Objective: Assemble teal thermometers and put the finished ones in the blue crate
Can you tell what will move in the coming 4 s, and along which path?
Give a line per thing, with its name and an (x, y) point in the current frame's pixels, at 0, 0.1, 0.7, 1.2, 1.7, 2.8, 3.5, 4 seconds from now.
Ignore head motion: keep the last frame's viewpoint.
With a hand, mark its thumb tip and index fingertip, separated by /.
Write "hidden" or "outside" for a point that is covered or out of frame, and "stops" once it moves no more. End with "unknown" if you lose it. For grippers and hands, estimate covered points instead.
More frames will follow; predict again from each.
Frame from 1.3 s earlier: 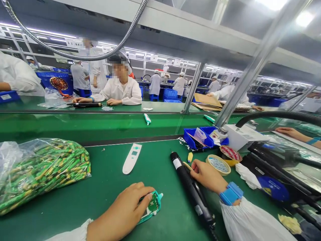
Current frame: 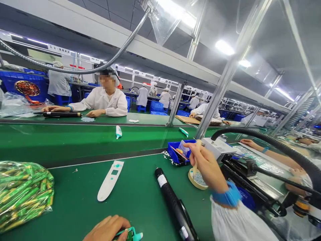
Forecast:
wooden-handled pick tool: (195, 167) (195, 185) (171, 226) (165, 240) (164, 237) (168, 238) (167, 237) outside
right hand: (190, 143)/(183, 147) (193, 166)/(180, 165) (149, 227)/(145, 229) (142, 231)/outside (140, 228)/outside (145, 228)/outside (145, 228)/outside outside

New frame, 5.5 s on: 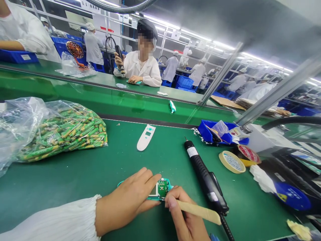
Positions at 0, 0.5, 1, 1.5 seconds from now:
wooden-handled pick tool: (195, 210) (198, 191) (188, 187) (186, 186)
left hand: (157, 201)/(164, 180) (158, 201)/(162, 185) (158, 202)/(161, 187) (159, 200)/(159, 188)
right hand: (171, 197)/(166, 208) (176, 180)/(170, 190) (169, 178)/(165, 188) (170, 178)/(166, 188)

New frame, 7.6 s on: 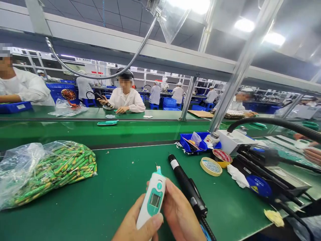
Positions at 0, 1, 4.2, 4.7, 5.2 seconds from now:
teal thermometer body: (153, 200) (141, 184) (136, 187) (136, 185) (140, 189)
white thermometer front cover: (152, 202) (137, 186) (135, 188) (136, 187) (141, 190)
left hand: (163, 214)/(160, 197) (138, 167)/(147, 191) (136, 170)/(145, 190) (141, 170)/(146, 179) (147, 191)/(149, 177)
right hand: (169, 176)/(157, 177) (155, 166)/(145, 165) (153, 174)/(144, 173) (153, 172)/(141, 172) (148, 172)/(138, 175)

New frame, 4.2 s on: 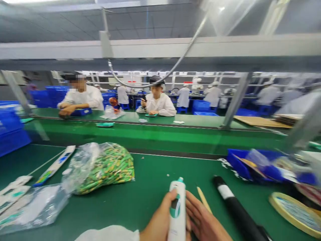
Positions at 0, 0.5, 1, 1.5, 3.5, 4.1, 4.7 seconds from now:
teal thermometer body: (178, 210) (178, 210) (185, 217) (175, 216) (183, 191) (181, 186) (185, 195)
white thermometer front cover: (177, 212) (179, 212) (186, 219) (175, 218) hidden hidden hidden
left hand: (174, 186)/(190, 221) (183, 191)/(190, 205) (197, 227)/(194, 203) (190, 213)/(182, 201) (198, 206)/(185, 202) (198, 200)/(193, 186) (201, 204)/(197, 196)
right hand: (202, 203)/(186, 194) (202, 200)/(182, 191) (195, 198)/(179, 195) (243, 219)/(228, 199) unknown

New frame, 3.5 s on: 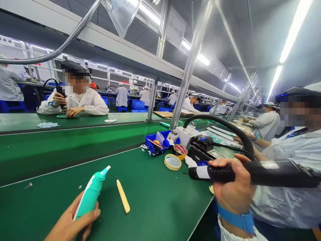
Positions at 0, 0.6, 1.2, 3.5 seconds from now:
teal thermometer body: (90, 197) (83, 194) (87, 201) (102, 211)
black electric screwdriver: (248, 173) outside hidden (86, 175)
left hand: (104, 203)/(95, 208) (106, 196)/(104, 184) (108, 199)/(105, 192) (101, 186)/(118, 195)
right hand: (233, 160)/(236, 155) (246, 183)/(246, 177) (252, 192)/(255, 184) (138, 180)/(143, 170)

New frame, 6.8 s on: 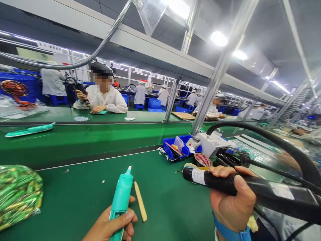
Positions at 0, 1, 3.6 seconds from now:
teal thermometer body: hidden (117, 210) (113, 203)
black electric screwdriver: (248, 188) (192, 216) outside
right hand: (237, 177)/(242, 169) (207, 207)/(202, 195) outside/(155, 234)

